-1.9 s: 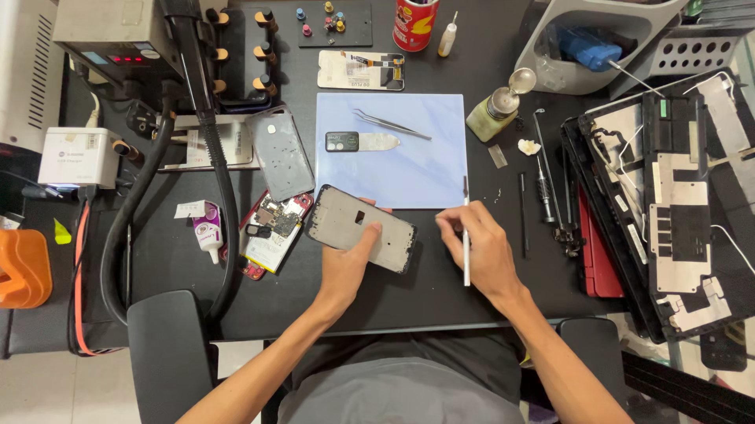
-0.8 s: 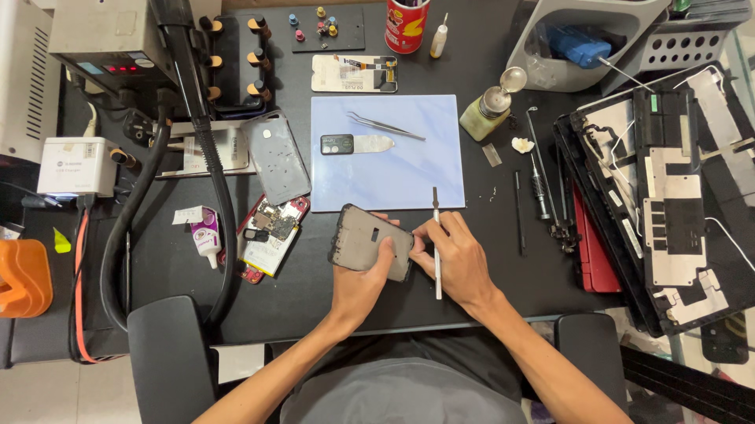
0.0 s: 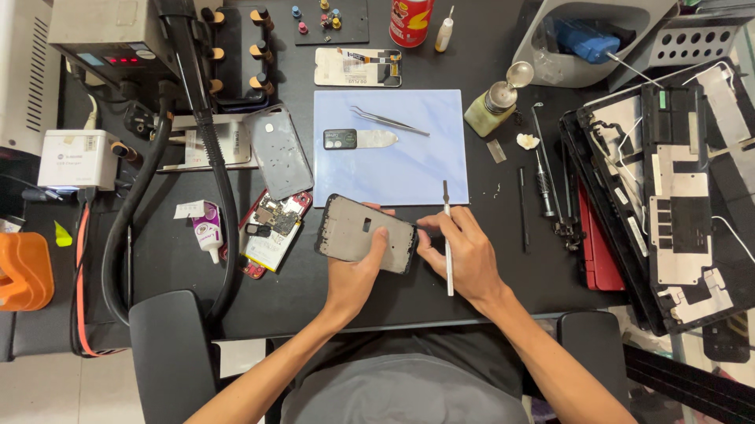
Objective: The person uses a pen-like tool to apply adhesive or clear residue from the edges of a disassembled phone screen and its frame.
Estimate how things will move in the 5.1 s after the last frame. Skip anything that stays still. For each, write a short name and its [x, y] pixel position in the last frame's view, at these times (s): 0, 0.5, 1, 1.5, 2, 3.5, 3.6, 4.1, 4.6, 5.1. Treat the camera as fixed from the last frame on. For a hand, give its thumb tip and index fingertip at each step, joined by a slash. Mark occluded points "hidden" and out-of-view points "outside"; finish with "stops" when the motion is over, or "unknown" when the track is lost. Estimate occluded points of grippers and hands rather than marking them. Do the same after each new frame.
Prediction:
phone frame with grey metal plate: [366, 234] [373, 239] [378, 242] [380, 243] [377, 242] [371, 232] [371, 232] [374, 234] [356, 223] [364, 232]
silver pen-like craft knife: [448, 239] [442, 242] [438, 242] [437, 240] [440, 240] [458, 229] [458, 229] [456, 232] [474, 227] [506, 226]
left hand: [383, 231]/[377, 211] [391, 238]/[388, 218] [395, 241]/[392, 220] [399, 243]/[400, 224] [394, 240]/[391, 219] [388, 228]/[384, 209] [389, 229]/[385, 210] [390, 233]/[387, 212] [372, 218]/[369, 200] [380, 229]/[380, 206]
right hand: [421, 237]/[424, 222] [415, 241]/[417, 224] [415, 242]/[420, 229] [417, 242]/[425, 232] [420, 240]/[428, 233] [431, 233]/[438, 231] [430, 233]/[438, 232] [431, 236]/[436, 236] [446, 229]/[452, 230] [490, 206]/[495, 213]

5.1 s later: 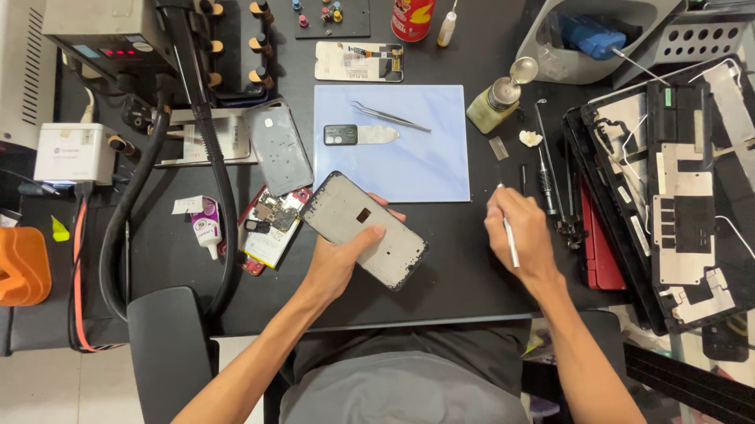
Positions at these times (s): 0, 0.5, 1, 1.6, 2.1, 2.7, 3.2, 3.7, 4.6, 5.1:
phone frame with grey metal plate: [363, 231] [368, 229] [368, 230] [381, 242] [379, 239] [372, 235] [371, 235] [361, 227] [360, 223] [362, 221]
silver pen-like craft knife: [507, 226] [513, 205] [469, 241] [445, 247] [455, 243] [503, 238] [510, 218] [455, 258] [436, 285] [439, 284]
left hand: [380, 229]/[380, 205] [386, 227]/[384, 204] [386, 229]/[385, 207] [400, 242]/[399, 220] [397, 238]/[391, 215] [388, 231]/[386, 206] [387, 230]/[385, 205] [376, 226]/[371, 225] [373, 220]/[337, 195] [373, 218]/[334, 192]
right hand: [491, 206]/[496, 213] [498, 199]/[495, 183] [438, 236]/[436, 222] [425, 248]/[428, 235] [433, 238]/[442, 233] [489, 214]/[488, 221] [501, 202]/[496, 186] [440, 239]/[438, 224] [419, 270]/[425, 259] [423, 269]/[428, 262]

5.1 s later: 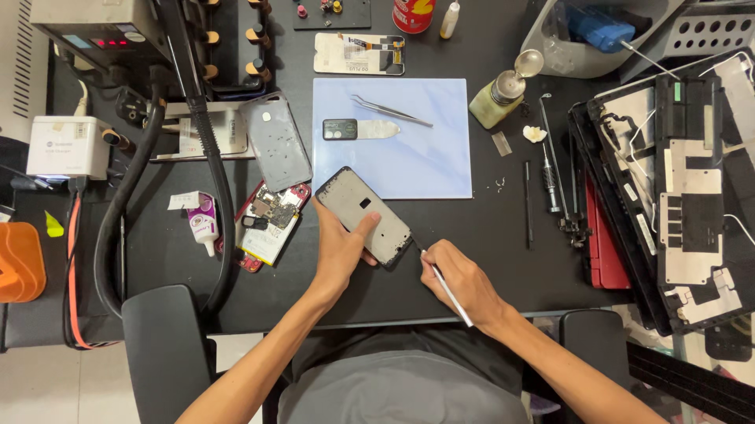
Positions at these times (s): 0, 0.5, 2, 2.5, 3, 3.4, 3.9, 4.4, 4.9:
silver pen-like craft knife: [441, 281] [440, 279] [447, 275] [477, 259] [477, 259] [449, 280] [446, 289] [459, 290] [438, 282]
left hand: [375, 214]/[335, 187] [375, 213]/[334, 183] [376, 214]/[336, 185] [379, 217]/[351, 192] [380, 223]/[347, 187] [384, 222]/[343, 182] [382, 226]/[350, 189] stops
right hand: [424, 266]/[430, 259] [425, 265]/[431, 259] [428, 258]/[432, 246] [467, 239]/[476, 234] [463, 236]/[474, 231] [428, 266]/[433, 258] [429, 274]/[430, 270] [440, 273]/[445, 267] [416, 265]/[426, 260]

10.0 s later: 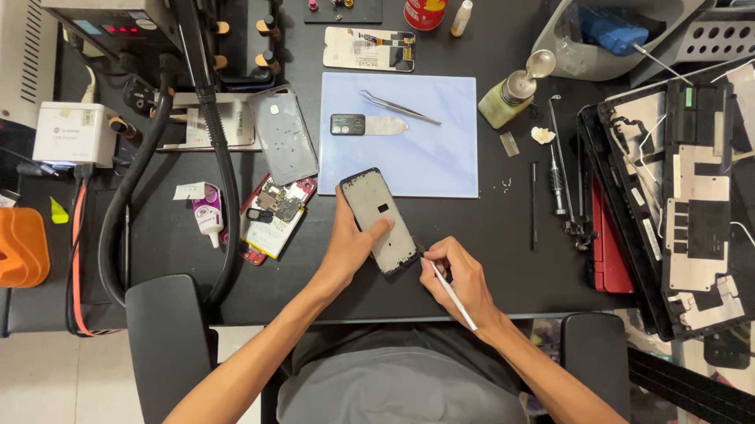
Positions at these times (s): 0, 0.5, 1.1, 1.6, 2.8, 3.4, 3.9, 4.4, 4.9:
silver pen-like craft knife: [445, 284] [442, 283] [445, 283] [442, 282] [443, 281] [446, 274] [458, 264] [463, 265] [490, 241]
left hand: [390, 221]/[357, 179] [390, 222]/[356, 177] [390, 223]/[360, 181] [390, 222]/[357, 178] [390, 221]/[352, 177] [389, 222]/[351, 179] [405, 228]/[376, 191] stops
right hand: [424, 264]/[430, 258] [423, 265]/[428, 257] [422, 264]/[432, 259] [421, 264]/[427, 256] [421, 261]/[430, 255] [425, 251]/[431, 244] [431, 238]/[434, 233] [440, 234]/[447, 231] [477, 210]/[477, 218]

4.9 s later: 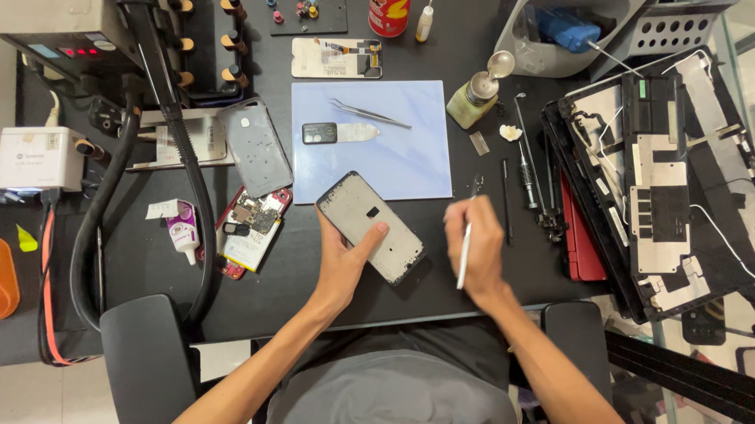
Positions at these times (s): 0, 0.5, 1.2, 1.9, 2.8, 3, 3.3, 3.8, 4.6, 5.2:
phone frame with grey metal plate: [370, 227] [354, 227] stops
silver pen-like craft knife: [467, 238] [485, 233] [420, 284] [435, 300] [420, 278] [420, 280] [412, 276] [411, 271] [414, 274] [415, 283]
left hand: [382, 227]/[348, 193] [365, 225]/[333, 187] [364, 228]/[322, 189] [363, 228]/[318, 190] [362, 227]/[323, 187] [362, 226]/[326, 188] [362, 226]/[315, 188] [363, 229]/[318, 189] [360, 227]/[327, 189] [362, 230]/[331, 192]
right hand: [452, 209]/[454, 216] [470, 202]/[463, 198] [401, 273]/[404, 261] [423, 283]/[428, 277] [400, 266]/[409, 260] [398, 266]/[409, 262] [395, 264]/[402, 257] [392, 258]/[398, 251] [392, 260]/[397, 255] [396, 268]/[403, 261]

